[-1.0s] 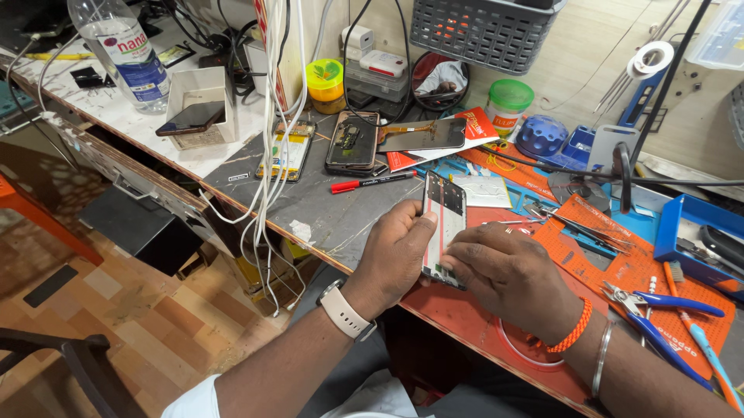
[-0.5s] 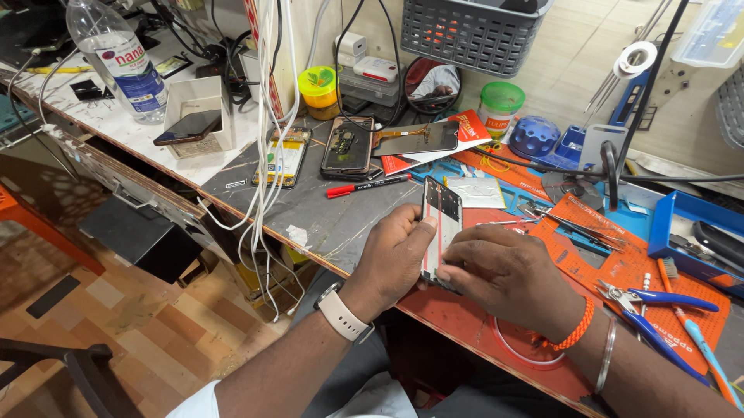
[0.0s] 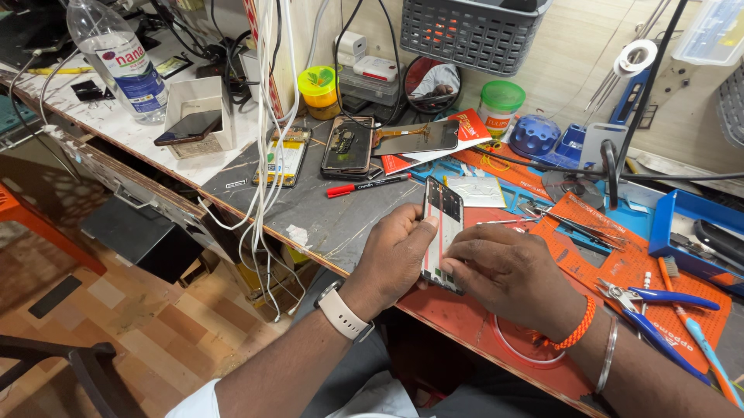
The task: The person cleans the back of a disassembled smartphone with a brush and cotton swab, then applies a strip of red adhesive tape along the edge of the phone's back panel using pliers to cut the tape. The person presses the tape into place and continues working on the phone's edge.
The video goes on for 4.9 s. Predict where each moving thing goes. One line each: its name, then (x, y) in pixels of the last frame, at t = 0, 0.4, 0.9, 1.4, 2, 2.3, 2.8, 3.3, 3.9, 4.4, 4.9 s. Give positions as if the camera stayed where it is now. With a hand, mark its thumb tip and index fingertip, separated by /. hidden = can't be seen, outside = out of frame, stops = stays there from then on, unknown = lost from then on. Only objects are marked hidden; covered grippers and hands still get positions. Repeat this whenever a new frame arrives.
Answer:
right hand: (446, 271)/(452, 261) (445, 269)/(451, 259) (444, 268)/(450, 258) (450, 274)/(449, 260) (445, 273)/(451, 262) (445, 275)/(449, 263) (446, 275)/(451, 262) (452, 272)/(450, 260) (454, 281)/(449, 267) (451, 290)/(450, 273) (457, 297)/(455, 279)

